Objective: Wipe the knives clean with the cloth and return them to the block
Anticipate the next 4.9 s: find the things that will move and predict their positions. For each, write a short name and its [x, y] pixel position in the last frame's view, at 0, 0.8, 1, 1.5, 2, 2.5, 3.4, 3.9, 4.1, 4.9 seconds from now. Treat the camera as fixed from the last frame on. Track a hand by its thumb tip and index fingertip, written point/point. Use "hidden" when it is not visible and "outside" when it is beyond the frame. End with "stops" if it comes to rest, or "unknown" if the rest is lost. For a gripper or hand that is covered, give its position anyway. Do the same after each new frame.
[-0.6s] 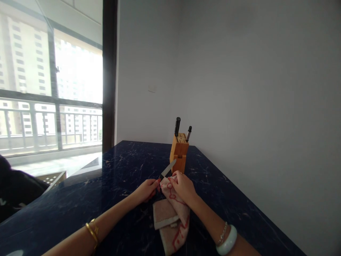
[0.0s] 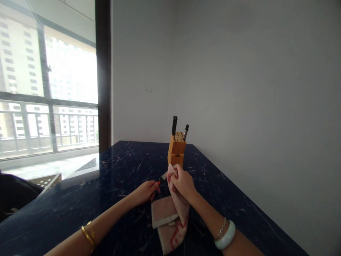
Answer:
black-handled knife: [163, 178] [165, 183] [163, 185] [163, 184] [165, 184] [165, 184] [165, 183] [165, 179] [164, 178] [163, 180]
pink patterned cloth: [173, 212] [173, 215] [171, 217] [171, 216] [173, 215] [174, 212] [175, 211] [176, 204] [175, 207] [172, 217]
right hand: [173, 175]/[173, 172] [171, 176]/[172, 175] [168, 179]/[168, 176] [170, 180]/[169, 177] [171, 180]/[172, 177] [172, 178]/[171, 176] [177, 174]/[177, 171] [188, 164]/[188, 162] [184, 165]/[183, 163] [168, 179]/[167, 176]

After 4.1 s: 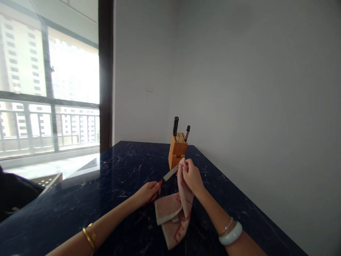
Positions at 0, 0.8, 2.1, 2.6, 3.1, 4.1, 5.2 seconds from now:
pink patterned cloth: [177, 208] [173, 219] stops
right hand: [185, 166]/[184, 164] [169, 180]/[168, 177] [170, 180]/[169, 178] [170, 181]/[168, 178] [170, 180]/[169, 177] [171, 181]/[169, 180] [170, 182]/[170, 181]

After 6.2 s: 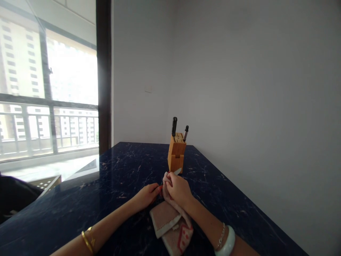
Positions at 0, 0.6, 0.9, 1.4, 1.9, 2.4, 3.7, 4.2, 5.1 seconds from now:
pink patterned cloth: [172, 220] [172, 220] [171, 220] [171, 218] [171, 217] [171, 217] [171, 217] [175, 211] [176, 210]
right hand: [169, 182]/[168, 179] [169, 181]/[168, 180] [169, 182]/[169, 180] [169, 181]/[168, 179] [168, 182]/[167, 178] [169, 183]/[168, 180] [169, 182]/[168, 179] [181, 170]/[181, 169] [186, 167]/[186, 164]

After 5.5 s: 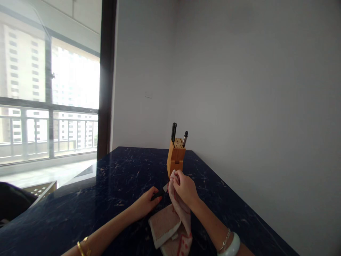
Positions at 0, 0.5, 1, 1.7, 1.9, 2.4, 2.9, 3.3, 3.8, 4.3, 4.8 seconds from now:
right hand: [176, 179]/[175, 177] [169, 188]/[168, 185] [169, 189]/[168, 186] [173, 185]/[173, 182] [168, 190]/[167, 187] [168, 189]/[167, 186] [169, 192]/[168, 188] [173, 188]/[172, 184] [172, 190]/[171, 185] stops

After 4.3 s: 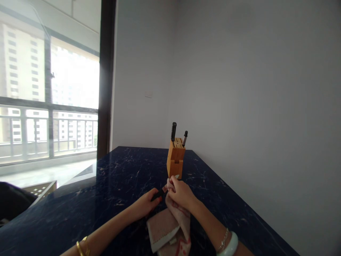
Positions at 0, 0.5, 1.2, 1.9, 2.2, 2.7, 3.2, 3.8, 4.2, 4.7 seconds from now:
right hand: [172, 190]/[171, 185] [171, 190]/[170, 186] [173, 185]/[172, 182] [182, 178]/[181, 175] [186, 178]/[186, 176] [177, 179]/[176, 176] [174, 180]/[171, 177] [170, 185]/[169, 184] stops

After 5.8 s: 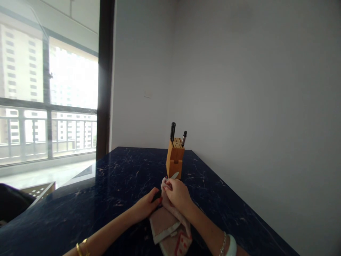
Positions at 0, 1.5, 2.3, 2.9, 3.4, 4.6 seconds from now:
black-handled knife: [161, 191] [160, 191] [162, 191] [163, 184] [151, 174] [150, 181]
pink patterned cloth: [170, 223] [170, 223] [170, 222] [174, 216] [171, 222] [171, 225]
left hand: [162, 198]/[161, 197] [161, 198]/[160, 198] [162, 198]/[160, 198] [160, 191]/[161, 195] [153, 180]/[157, 181] [154, 178]/[153, 185]
right hand: [167, 187]/[167, 186] [167, 188]/[166, 187] [168, 186]/[167, 184] [184, 175]/[185, 173] [171, 182]/[169, 178] [164, 198]/[166, 193]

